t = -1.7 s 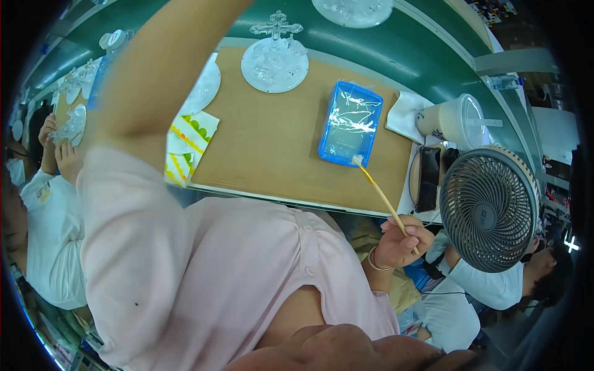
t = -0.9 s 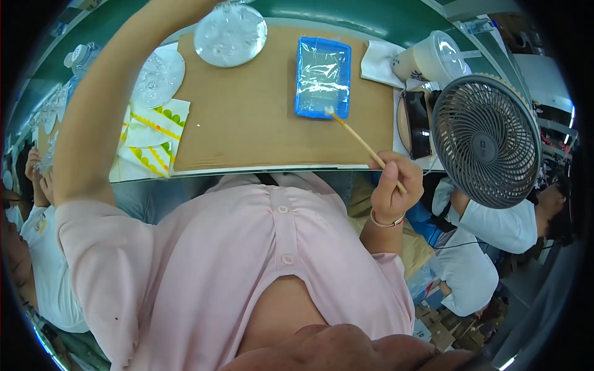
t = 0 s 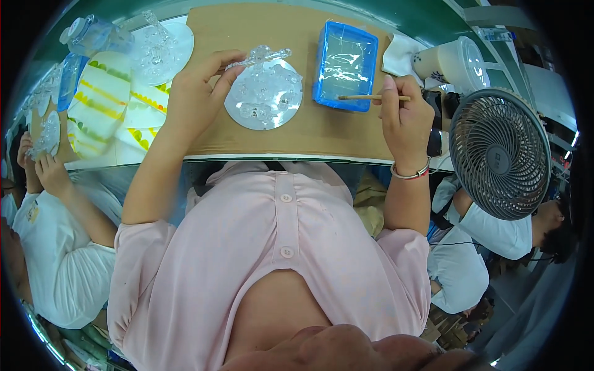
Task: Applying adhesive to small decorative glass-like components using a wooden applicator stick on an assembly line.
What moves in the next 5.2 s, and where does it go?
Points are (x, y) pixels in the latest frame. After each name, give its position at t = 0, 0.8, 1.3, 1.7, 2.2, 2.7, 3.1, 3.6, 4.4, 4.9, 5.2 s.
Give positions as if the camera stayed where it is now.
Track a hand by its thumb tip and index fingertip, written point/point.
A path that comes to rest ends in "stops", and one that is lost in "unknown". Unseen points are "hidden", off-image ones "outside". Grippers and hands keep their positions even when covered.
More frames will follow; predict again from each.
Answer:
wooden applicator brush: (373, 97) (393, 122) (313, 139) (307, 121) (295, 117) (274, 122) (263, 110) (306, 92) (319, 94) (319, 125) (317, 132)
glass cross ornament on round mirror base: (264, 89) (269, 94) (268, 94) (269, 95) (274, 96) (274, 96) (276, 95) (274, 96) (270, 98) (258, 98) (258, 98)
left hand: (242, 73)/(241, 58) (242, 80)/(241, 61) (237, 78)/(246, 60) (241, 77)/(250, 61) (250, 77)/(258, 62) (251, 76)/(259, 64) (247, 83)/(260, 65) (248, 78)/(259, 65) (243, 74)/(252, 62) (238, 75)/(239, 62) (238, 74)/(240, 62)
right hand: (383, 81)/(387, 93) (423, 118)/(415, 126) (323, 139)/(327, 141) (310, 130)/(317, 131) (309, 120)/(315, 118) (281, 128)/(284, 125) (261, 130)/(266, 127) (306, 86)/(321, 90) (323, 88)/(336, 90) (324, 133)/(333, 131) (324, 141)/(332, 139)

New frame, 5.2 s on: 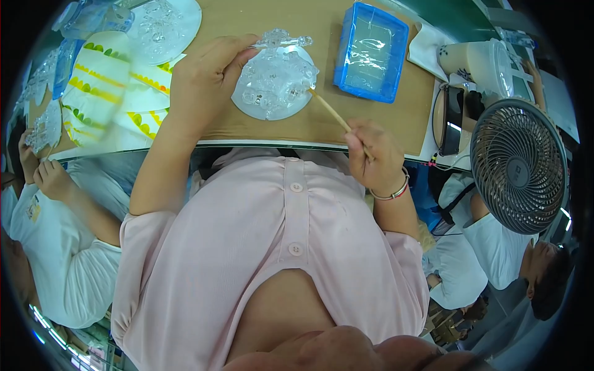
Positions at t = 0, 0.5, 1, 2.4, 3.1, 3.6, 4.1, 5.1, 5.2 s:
wooden applicator brush: (340, 122) (315, 134) (335, 135) (331, 145) (322, 153) (396, 142) (401, 107) (339, 119) (339, 120)
glass cross ornament on round mirror base: (274, 79) (272, 80) (271, 76) (267, 91) (268, 92) (262, 78) (256, 71) (259, 81) (259, 80)
left hand: (252, 52)/(255, 39) (244, 57)/(244, 44) (253, 63)/(245, 42) (265, 102)/(248, 70) (265, 114)/(257, 70) (263, 100)/(244, 55) (257, 108)/(228, 41) (250, 99)/(240, 41) (248, 97)/(244, 43)
right hand: (346, 133)/(356, 132) (320, 144)/(329, 143) (347, 144)/(351, 142) (340, 149)/(346, 151) (331, 162)/(337, 161) (432, 170)/(428, 164) (419, 110)/(418, 116) (359, 116)/(360, 118) (359, 115)/(361, 119)

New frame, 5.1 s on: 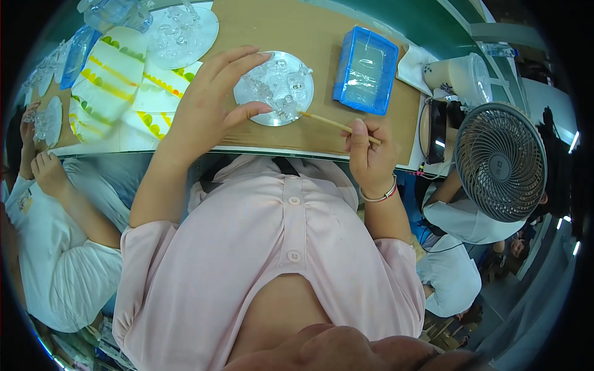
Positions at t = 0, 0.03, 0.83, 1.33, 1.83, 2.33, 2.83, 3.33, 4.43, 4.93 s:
wooden applicator brush: (340, 127) (340, 128) (314, 136) (335, 136) (311, 145) (297, 150) (330, 146) (305, 161) (374, 150) (413, 165)
glass cross ornament on round mirror base: (274, 88) (274, 87) (274, 92) (275, 92) (275, 94) (274, 98) (277, 97) (280, 98) (273, 96) outside
left hand: (263, 105)/(262, 51) (262, 102)/(265, 53) (269, 106)/(279, 78) (268, 113)/(280, 86) (256, 101)/(264, 81) (268, 112)/(267, 96) (274, 115)/(273, 103) (286, 116)/(282, 108) (276, 119)/(277, 110) outside
right hand: (357, 123)/(358, 126) (358, 123)/(359, 127) (332, 140)/(334, 140) (347, 139)/(350, 140) (322, 150)/(326, 152) (304, 159)/(309, 162) (340, 151)/(343, 153) (317, 167)/(322, 168) (404, 156)/(396, 158) (457, 205)/(447, 192)

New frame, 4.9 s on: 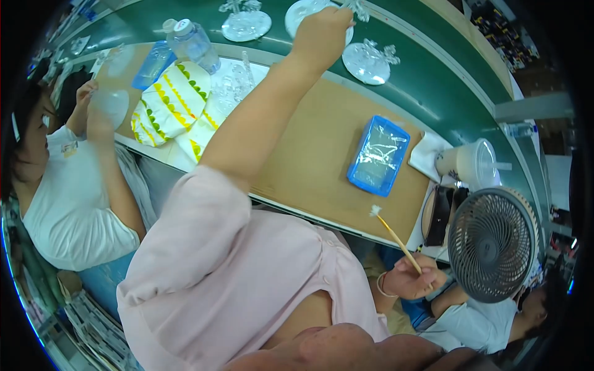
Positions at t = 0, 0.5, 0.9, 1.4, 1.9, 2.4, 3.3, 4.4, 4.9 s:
wooden applicator brush: (398, 241) (411, 241) (408, 250) (408, 234) (411, 232) (387, 194) (398, 205) (329, 198) (328, 195)
glass cross ornament on round mirror base: (319, 20) (338, 26) (338, 26) (338, 26) (338, 26) hidden hidden hidden hidden
glass cross ornament on round mirror base: (368, 62) (368, 62) (403, 64) (296, 157) (307, 158) (308, 166) (307, 164) (306, 164) (301, 163)
left hand: (346, 23)/(346, 24) (388, 59)/(389, 48) (391, 65)/(397, 48) (295, 156)/(308, 141) (302, 140)/(309, 128) (296, 152)/(298, 141) (292, 151)/(294, 141) (293, 152)/(297, 144) (292, 157)/(299, 146)
right hand: (432, 280)/(426, 268) (441, 280)/(433, 270) (436, 286)/(430, 274) (439, 286)/(434, 261) (438, 253)/(433, 248) (398, 194)/(399, 200) (417, 206)/(416, 212) (331, 208)/(339, 210) (332, 197)/(338, 199)

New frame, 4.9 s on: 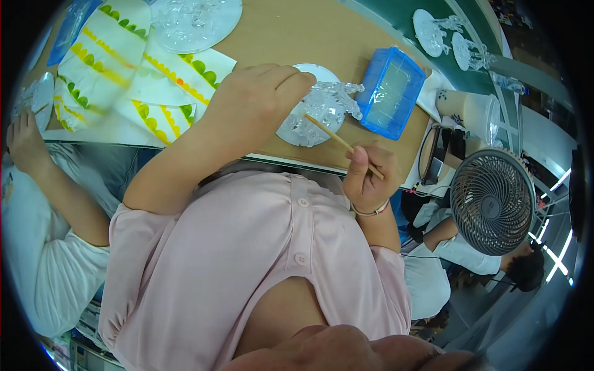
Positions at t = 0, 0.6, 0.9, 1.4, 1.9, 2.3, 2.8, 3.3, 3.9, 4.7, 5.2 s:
wooden applicator brush: (344, 146) (328, 119) (357, 117) (361, 142) (382, 124) (379, 144) (356, 168) (348, 164) (356, 164) (335, 174) (328, 174)
glass cross ornament on round mirror base: (310, 105) (312, 105) (315, 106) (319, 107) (323, 108) (324, 110) (310, 110) (312, 109) (319, 99) (313, 103) (292, 104)
left hand: (295, 96)/(308, 82) (295, 97)/(311, 80) (294, 97)/(311, 82) (302, 89)/(311, 80) (299, 87)/(308, 80) (305, 87)/(312, 76) (288, 86)/(288, 76) (287, 86)/(288, 76) (299, 83)/(298, 72) (290, 99)/(331, 71) (265, 119)/(289, 74)
right hand: (350, 148)/(359, 152) (323, 125)/(337, 131) (367, 118)/(374, 125) (368, 149)/(373, 151) (393, 122)/(393, 123) (384, 150)/(389, 149) (365, 174)/(368, 174) (353, 172)/(358, 173) (358, 170)/(363, 170) (343, 177)/(347, 179) (337, 181)/(339, 182)

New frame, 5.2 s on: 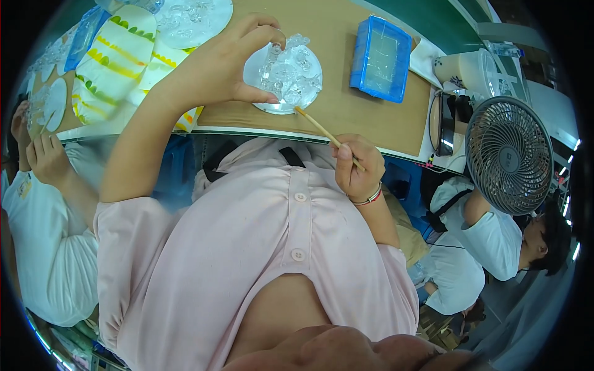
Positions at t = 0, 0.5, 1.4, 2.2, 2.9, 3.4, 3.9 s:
wooden applicator brush: (329, 137) (317, 133) (329, 137) (408, 108) (350, 134) (349, 140) (355, 141)
glass cross ornament on round mirror base: (284, 74) (283, 75) (289, 71) (297, 73) (314, 82) (310, 84) (310, 85)
left hand: (262, 93)/(275, 48) (278, 105)/(277, 51) (295, 104)/(284, 56) (280, 81)/(276, 60) (302, 96)/(304, 83) (304, 104)/(304, 91) (288, 108)/(302, 69)
right hand: (340, 143)/(343, 145) (324, 146)/(327, 148) (337, 143)/(342, 144) (422, 111)/(422, 115) (358, 138)/(361, 141) (359, 141)/(363, 143) (368, 139)/(371, 143)

